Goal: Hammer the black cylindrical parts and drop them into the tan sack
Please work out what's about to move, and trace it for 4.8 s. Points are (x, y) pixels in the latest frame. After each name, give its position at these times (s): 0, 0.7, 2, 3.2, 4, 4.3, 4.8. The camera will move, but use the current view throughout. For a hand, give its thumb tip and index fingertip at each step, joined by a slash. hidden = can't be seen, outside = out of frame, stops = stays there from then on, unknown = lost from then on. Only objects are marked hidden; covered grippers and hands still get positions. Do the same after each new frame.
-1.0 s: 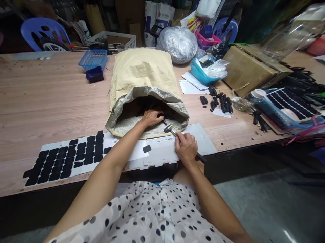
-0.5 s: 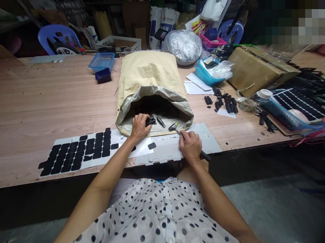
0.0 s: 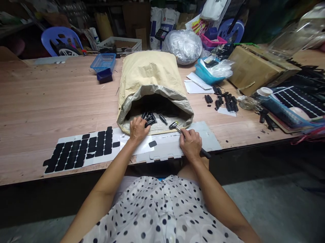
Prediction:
small metal hammer with black grip: (188, 139) (188, 139) (182, 147) (188, 138) stops
black cylindrical part: (150, 123) (165, 136) (165, 136) (165, 134) hidden hidden hidden
left hand: (148, 126)/(147, 125) (163, 138)/(163, 136) (165, 138)/(166, 136) (161, 134)/(162, 137) (161, 173)/(162, 171) (164, 164)/(168, 164) (145, 121)/(145, 119)
right hand: (182, 134)/(180, 130) (183, 133)/(181, 130) (178, 144)/(172, 136) (183, 134)/(180, 129) stops

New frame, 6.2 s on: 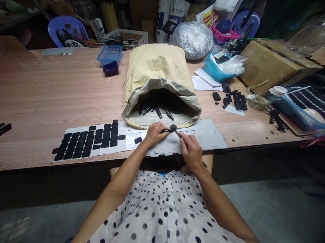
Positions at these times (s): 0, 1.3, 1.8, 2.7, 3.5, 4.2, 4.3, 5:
small metal hammer with black grip: (185, 143) (192, 136) (191, 136) (191, 135) (191, 135) (187, 140) stops
black cylindrical part: (158, 113) (158, 113) (158, 113) (158, 113) (165, 131) stops
left hand: (167, 132)/(169, 130) (163, 132)/(167, 130) (164, 130)/(166, 129) (171, 167)/(170, 168) (164, 132)/(163, 131) (165, 133)/(166, 131) stops
right hand: (181, 139)/(177, 133) (187, 131)/(184, 126) (187, 130)/(184, 126) (186, 130)/(184, 126) (186, 130)/(183, 126) (183, 136)/(178, 131) (181, 137)/(177, 132) (180, 137)/(176, 132)

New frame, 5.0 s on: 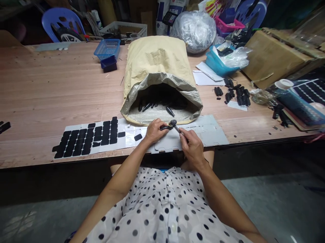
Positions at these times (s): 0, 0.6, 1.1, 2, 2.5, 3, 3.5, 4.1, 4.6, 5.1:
small metal hammer with black grip: (186, 138) (194, 131) (192, 133) (191, 133) (191, 133) (190, 133) (191, 133) (184, 141) (189, 135) (191, 134)
black cylindrical part: hidden hidden hidden (151, 105) (151, 105) (154, 111) (165, 129) (166, 130) (167, 127) (149, 116)
left hand: (166, 130)/(167, 128) (166, 127)/(167, 128) (162, 123)/(161, 131) (162, 160)/(161, 157) (148, 111)/(151, 112) (152, 115)/(152, 114) (163, 131)/(164, 128) (165, 132)/(167, 129) (166, 129)/(166, 128) (147, 116)/(148, 115)
right hand: (181, 134)/(176, 129) (189, 127)/(185, 122) (187, 127)/(185, 123) (187, 127)/(184, 123) (186, 127)/(183, 123) (186, 127)/(183, 123) (186, 127)/(184, 122) (180, 135)/(176, 131) (183, 130)/(180, 126) (187, 128)/(185, 124)

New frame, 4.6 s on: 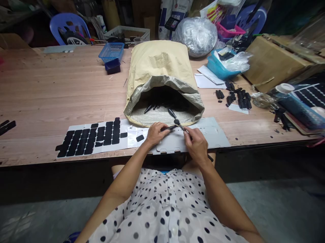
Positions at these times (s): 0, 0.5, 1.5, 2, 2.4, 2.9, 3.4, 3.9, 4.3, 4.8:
black cylindrical part: (169, 128) (151, 117) (172, 166) hidden hidden hidden hidden hidden hidden hidden
black cylindrical part: (148, 109) (148, 109) (148, 109) (148, 109) (148, 109) (167, 131) stops
left hand: (167, 131)/(168, 130) (149, 117)/(150, 116) (171, 169)/(173, 166) (167, 147)/(169, 147) (148, 111)/(147, 111) (166, 133)/(166, 130) (166, 133)/(166, 131) (166, 132)/(167, 131) (166, 132)/(167, 131) (165, 130)/(165, 132)

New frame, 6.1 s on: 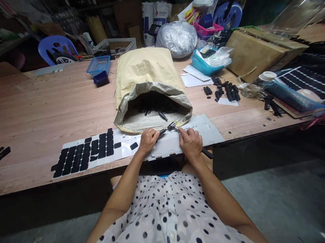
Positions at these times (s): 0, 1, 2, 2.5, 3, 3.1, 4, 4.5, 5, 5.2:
small metal hammer with black grip: (187, 139) (187, 139) (183, 140) (183, 145) (184, 142) (186, 139) (188, 141) stops
left hand: (159, 131)/(156, 139) (158, 133)/(161, 134) (161, 133)/(163, 135) (162, 134)/(163, 136) (161, 134)/(163, 136) (160, 133)/(161, 137) (160, 136)/(161, 133) stops
right hand: (181, 133)/(178, 129) (181, 133)/(178, 129) (176, 136)/(170, 130) (175, 137)/(170, 133) (176, 137)/(170, 131) (179, 134)/(173, 128) (182, 135)/(177, 130) stops

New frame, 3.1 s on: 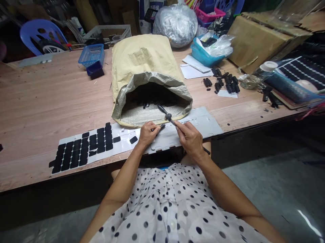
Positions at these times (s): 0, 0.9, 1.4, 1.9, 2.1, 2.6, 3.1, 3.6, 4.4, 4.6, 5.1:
black cylindrical part: (159, 128) (157, 129) (157, 128) (157, 129) (158, 128) (160, 128) (155, 124) (164, 147) hidden hidden hidden
black cylindrical part: (162, 109) (162, 109) (162, 109) (162, 109) (162, 109) (162, 109) (162, 109) (162, 109) (162, 109) (161, 109) (158, 129)
left hand: (159, 127)/(160, 131) (159, 130)/(160, 127) (159, 129)/(160, 127) (158, 131)/(160, 127) (158, 130)/(160, 127) (160, 130)/(161, 127) (155, 123)/(158, 124) (163, 147)/(168, 142) (164, 113)/(162, 119) (163, 109)/(160, 112) (158, 131)/(157, 130)
right hand: (178, 127)/(173, 122) (181, 128)/(176, 124) (180, 129)/(176, 124) (180, 129)/(178, 124) stops

